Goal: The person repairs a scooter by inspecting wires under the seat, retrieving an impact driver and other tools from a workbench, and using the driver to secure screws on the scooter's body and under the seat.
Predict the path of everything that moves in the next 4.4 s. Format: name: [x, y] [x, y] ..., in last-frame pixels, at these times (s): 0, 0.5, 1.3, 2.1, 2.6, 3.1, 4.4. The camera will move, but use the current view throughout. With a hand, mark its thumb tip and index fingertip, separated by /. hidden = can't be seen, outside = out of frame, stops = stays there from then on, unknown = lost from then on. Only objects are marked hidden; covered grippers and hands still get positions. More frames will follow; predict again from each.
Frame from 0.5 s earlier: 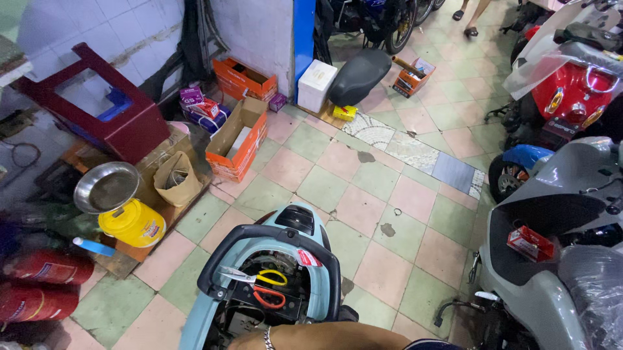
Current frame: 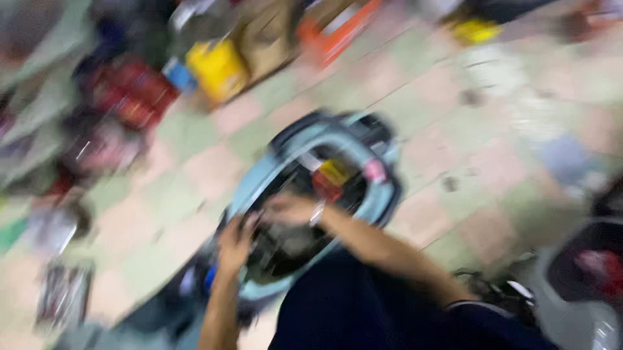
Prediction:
thin red wire with white connectors: hidden [260, 213] [263, 221] [256, 231] [258, 230] [259, 232] [263, 236]
left hand: [251, 220]/[251, 217] [252, 215]/[254, 219] [259, 230]/[262, 234] [234, 234]/[242, 232] [238, 231]/[246, 231] [241, 234]/[248, 231] [250, 239]/[250, 238]
right hand: [268, 217]/[269, 217] [266, 213]/[265, 215] [269, 227]/[274, 225] [265, 232]/[265, 229] [265, 231]/[264, 229] [266, 233]/[264, 232] [269, 235]/[273, 237]

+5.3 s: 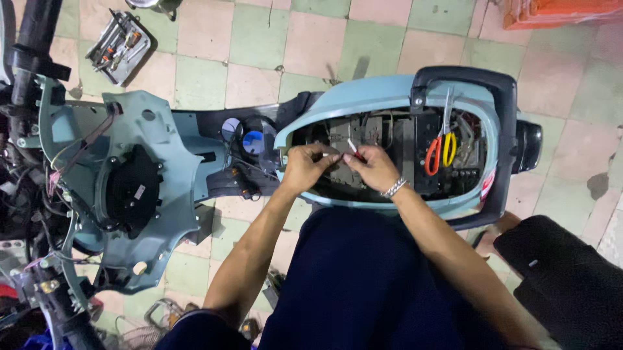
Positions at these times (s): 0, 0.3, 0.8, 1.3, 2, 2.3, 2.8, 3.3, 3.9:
thin red wire with white connectors: [341, 155] [342, 157] [341, 161] [325, 162] [341, 161] [349, 167] [342, 164] [342, 164] hidden
scissors with red and yellow handles: [443, 142] [443, 142] [443, 142] [443, 142] [441, 142] [445, 138] [308, 232] [252, 193] [237, 183]
left hand: [336, 159]/[334, 156] [336, 161]/[335, 157] [336, 167]/[336, 162] [337, 166]/[336, 160] [339, 170]/[340, 168] [378, 192]/[372, 189] [322, 243]/[308, 226] [273, 189]/[265, 198] [278, 217]/[275, 214]
right hand: [346, 159]/[351, 166] [345, 159]/[353, 167] [345, 161]/[352, 168] [337, 169]/[335, 154] [442, 163]/[453, 152] [439, 154]/[441, 145] [322, 236]/[316, 228] [303, 215]/[305, 209] [304, 243]/[301, 235]

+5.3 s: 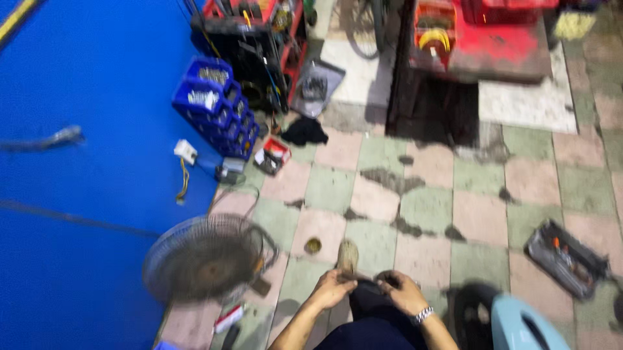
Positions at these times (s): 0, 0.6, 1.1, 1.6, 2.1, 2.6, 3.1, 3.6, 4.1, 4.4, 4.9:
left hand: [353, 285]/[351, 280] [332, 110]/[333, 113] [305, 1]/[304, 6] outside outside outside outside outside outside outside outside
right hand: [378, 285]/[380, 280] [353, 99]/[352, 100] outside outside outside outside outside outside outside outside outside

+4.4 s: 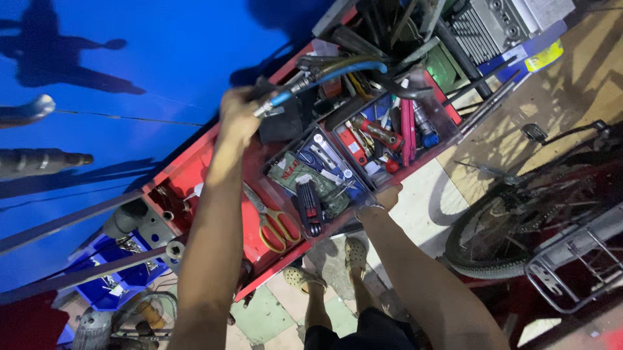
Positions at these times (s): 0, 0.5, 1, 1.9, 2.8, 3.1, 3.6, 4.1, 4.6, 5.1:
dark sandpaper sheet: [278, 119] [260, 107] [239, 128] hidden hidden hidden hidden hidden hidden hidden
round tin of metal bits: hidden hidden hidden [268, 122] [302, 344] outside outside outside outside outside
left hand: [281, 98]/[274, 90] [253, 94]/[254, 82] [219, 113]/[219, 105] [255, 131]/[245, 123] outside outside outside outside outside outside
right hand: [390, 175]/[381, 168] [387, 175]/[383, 173] [377, 171]/[369, 168] [379, 171]/[365, 165] [352, 290]/[323, 303] outside outside outside outside outside

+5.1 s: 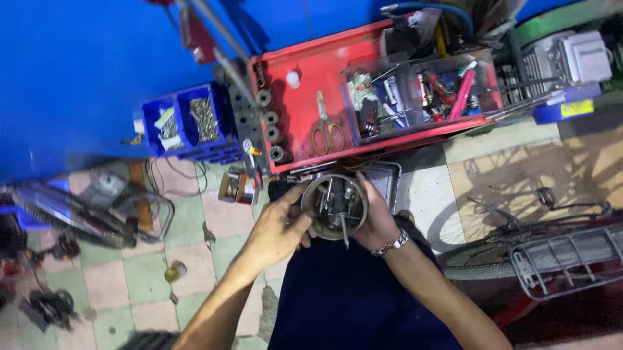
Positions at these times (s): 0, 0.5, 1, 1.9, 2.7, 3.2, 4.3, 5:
round tin of metal bits: [334, 206] [342, 27] [363, 49] stops
black and red hex key set: [369, 119] [369, 119] [369, 119] [370, 111] [448, 160] [444, 149] [457, 160] [452, 158]
hex key set in black holder: hidden hidden hidden hidden hidden [402, 131] [463, 165] [458, 164]
green packet with red lettering: [362, 89] [362, 89] [362, 89] [362, 89] [362, 89] [362, 89] [362, 95] [375, 78]
left hand: [313, 215]/[314, 187] [326, 44]/[318, 29] [348, 58]/[335, 48] [396, 109]/[392, 95] [386, 123]/[382, 110] [394, 108]/[396, 111] [375, 106]/[358, 107] [382, 104]/[369, 98]
right hand: [360, 172]/[328, 181] [429, 138]/[413, 144] [550, 75]/[508, 77] outside [453, 132]/[445, 138] [438, 139]/[444, 120] [457, 151]/[453, 147] [452, 149]/[446, 145]

